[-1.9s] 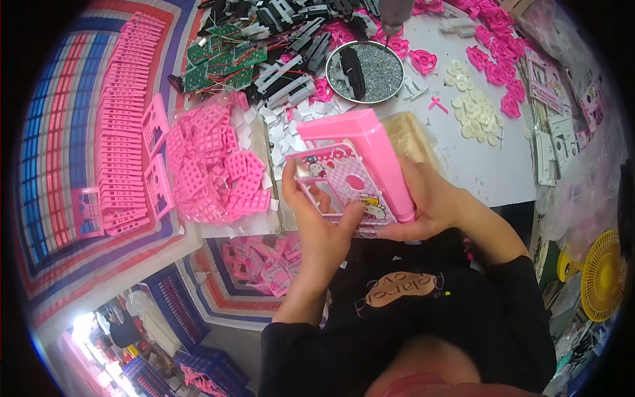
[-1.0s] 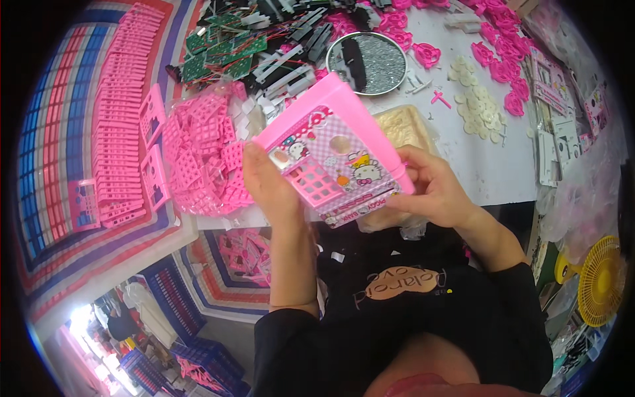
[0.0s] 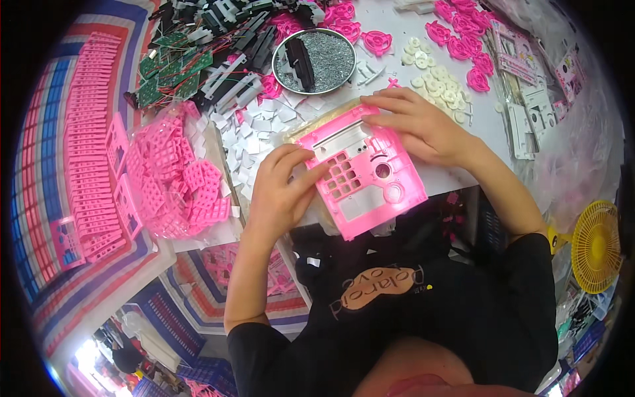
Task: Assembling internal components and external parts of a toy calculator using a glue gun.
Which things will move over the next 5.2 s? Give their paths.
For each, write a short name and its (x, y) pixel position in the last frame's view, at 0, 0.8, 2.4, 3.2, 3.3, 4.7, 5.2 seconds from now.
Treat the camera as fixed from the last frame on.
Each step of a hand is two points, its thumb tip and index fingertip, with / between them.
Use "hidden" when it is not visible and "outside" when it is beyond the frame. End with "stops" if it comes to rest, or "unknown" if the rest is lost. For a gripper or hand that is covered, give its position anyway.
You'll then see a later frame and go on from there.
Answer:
pink toy front panel: (363, 173) (347, 160) (342, 164) stops
gray electric screwdriver: (382, 8) (382, 8) (382, 8) (382, 8) (382, 8) (490, 141) (456, 169)
left hand: (305, 185)/(321, 166) (349, 194)/(364, 169) (361, 184)/(357, 173) (350, 184)/(349, 168) (347, 177)/(345, 162) (365, 176)/(362, 167) (370, 186)/(361, 173)
right hand: (392, 146)/(367, 119) (413, 110)/(403, 85) (373, 173)/(371, 163) (375, 160)/(372, 144) (375, 159)/(374, 142) (397, 178)/(383, 127) (363, 179)/(370, 163)

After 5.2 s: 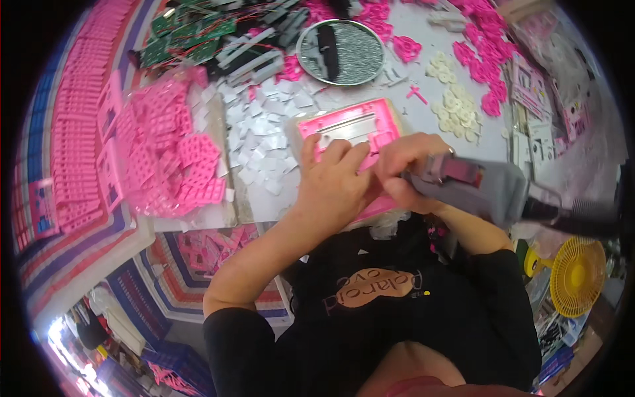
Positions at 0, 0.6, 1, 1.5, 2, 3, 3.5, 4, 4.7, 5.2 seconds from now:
gray electric screwdriver: (471, 186) (526, 34) (522, 40) (520, 36) (513, 37) outside outside stops
black and gray plastic slot mechanism: hidden hidden hidden hidden hidden hidden hidden hidden (247, 71) (224, 99)
left hand: (375, 188)/(369, 174) (191, 54)/(183, 53) (231, 39)/(228, 35) (225, 48)/(218, 45) (183, 141)/(174, 133) (322, 226)/(325, 204) (323, 206)/(326, 181) (260, 43)/(247, 34) (258, 67)/(250, 50) (214, 52)/(207, 46)
right hand: (380, 180)/(389, 165) (476, 48)/(451, 18) (467, 50)/(454, 30) (462, 50)/(451, 31) (459, 44)/(452, 13) (350, 173)/(346, 160) (356, 184)/(341, 148) (347, 234)/(326, 170) (350, 231)/(324, 185) (350, 226)/(326, 183)

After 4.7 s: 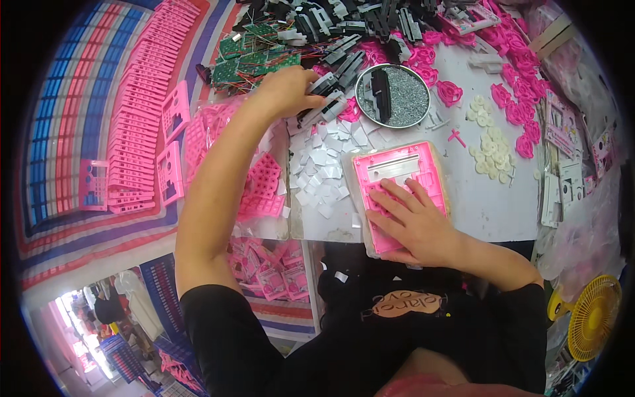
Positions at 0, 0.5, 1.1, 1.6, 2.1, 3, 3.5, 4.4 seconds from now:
green and brown circuit board with wires: hidden hidden hidden (232, 48) (166, 61) (317, 189) (310, 193) (307, 196)
black and gray plastic slot mechanism: (313, 107) (291, 128) stops
left hand: (320, 101)/(313, 85) (281, 82)/(274, 75) (246, 47)/(234, 49) (237, 60)/(224, 67) (155, 59)/(155, 56) (326, 203)/(320, 178) (323, 206)/(321, 187) (317, 209)/(313, 189)
right hand: (388, 257)/(370, 213) (389, 253)/(372, 212) (389, 252)/(372, 213) (389, 251)/(373, 210) (386, 250)/(373, 212) (403, 157)/(382, 159) (415, 163)/(401, 156) (387, 147)/(382, 123)

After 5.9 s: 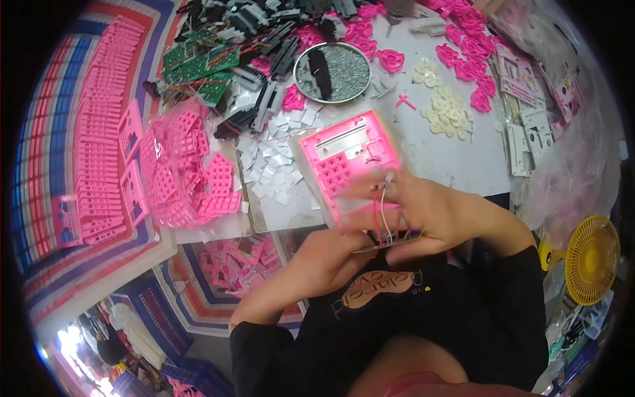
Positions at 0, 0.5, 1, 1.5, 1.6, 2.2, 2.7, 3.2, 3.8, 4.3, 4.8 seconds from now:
gray electric screwdriver: (399, 7) (399, 7) (399, 7) (399, 7) (399, 7) (399, 7) hidden hidden (444, 144) (435, 126) (469, 107)
green and brown circuit board with wires: (383, 244) (350, 173) (343, 172) (338, 172) (338, 171) (338, 173) (342, 161) (339, 172) (334, 169) (339, 171) (338, 173)
left hand: (367, 253)/(373, 237) (339, 256)/(333, 223) (354, 229)/(345, 196) (352, 227)/(343, 197) (348, 222)/(343, 197) (352, 64)/(344, 64) (340, 157)/(332, 164) (341, 192)/(342, 187) (345, 189)/(343, 185) (363, 209)/(354, 188) (343, 83)/(343, 79)
right hand: (391, 260)/(354, 212) (353, 173)/(337, 154) (353, 164)/(335, 126) (365, 209)/(348, 181) (366, 208)/(348, 180) (364, 211)/(347, 180) (362, 201)/(345, 174) outside (339, 191)/(337, 153) (338, 155)/(344, 134) (376, 141)/(362, 96)

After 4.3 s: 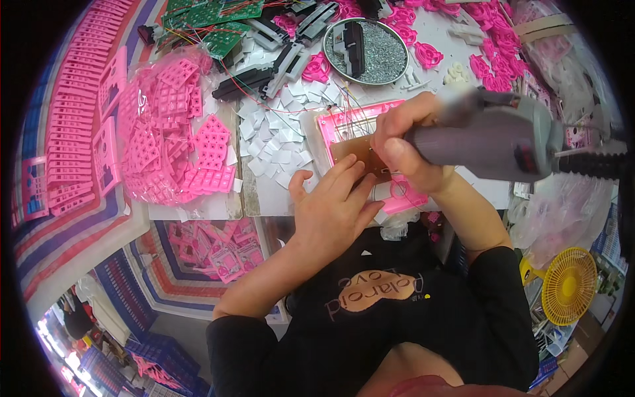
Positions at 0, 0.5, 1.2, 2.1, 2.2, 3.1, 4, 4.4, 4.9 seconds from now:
gray electric screwdriver: (481, 139) (532, 138) (545, 122) (520, 178) (519, 178) (494, 179) (514, 195) (499, 157) (439, 142)
left hand: (374, 205)/(369, 181) (377, 64)/(377, 60) (379, 29)/(375, 30) (361, 187)/(361, 185) (361, 187)/(361, 185) (355, 202)/(352, 197) (353, 195)/(351, 193) (332, 180)/(329, 185) (311, 174)/(298, 188)
right hand: (380, 145)/(391, 122) (455, 147)/(446, 91) (462, 140)/(455, 92) (405, 202)/(414, 153) (403, 201)/(411, 153) (385, 221)/(388, 182) (407, 233)/(409, 176) (376, 175)/(385, 139) (321, 166)/(332, 147)

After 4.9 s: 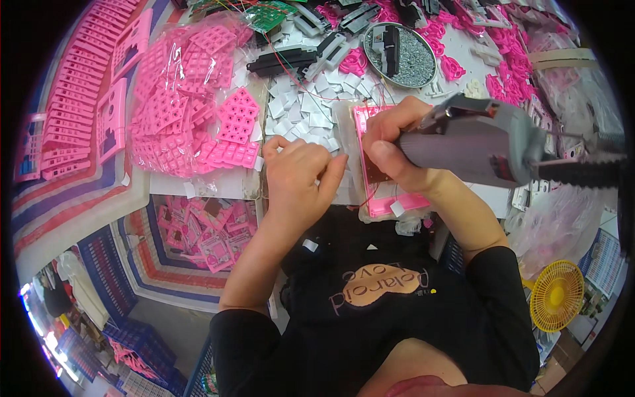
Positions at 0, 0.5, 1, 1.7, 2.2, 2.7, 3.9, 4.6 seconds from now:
gray electric screwdriver: (471, 144) (563, 85) (523, 88) stops
left hand: (342, 159)/(328, 171) (416, 64)/(412, 54) (385, 206)/(389, 198) (389, 169)/(385, 155) (379, 174)/(378, 165) (374, 188)/(374, 185) (372, 187)/(372, 181) (386, 186)/(386, 181)
right hand: (363, 150)/(378, 133) (518, 84)/(515, 50) (438, 195)/(439, 175) (400, 172)/(397, 154) (399, 175)/(398, 162) (396, 181)/(395, 167) (398, 180)/(397, 161) (401, 188)/(404, 178)

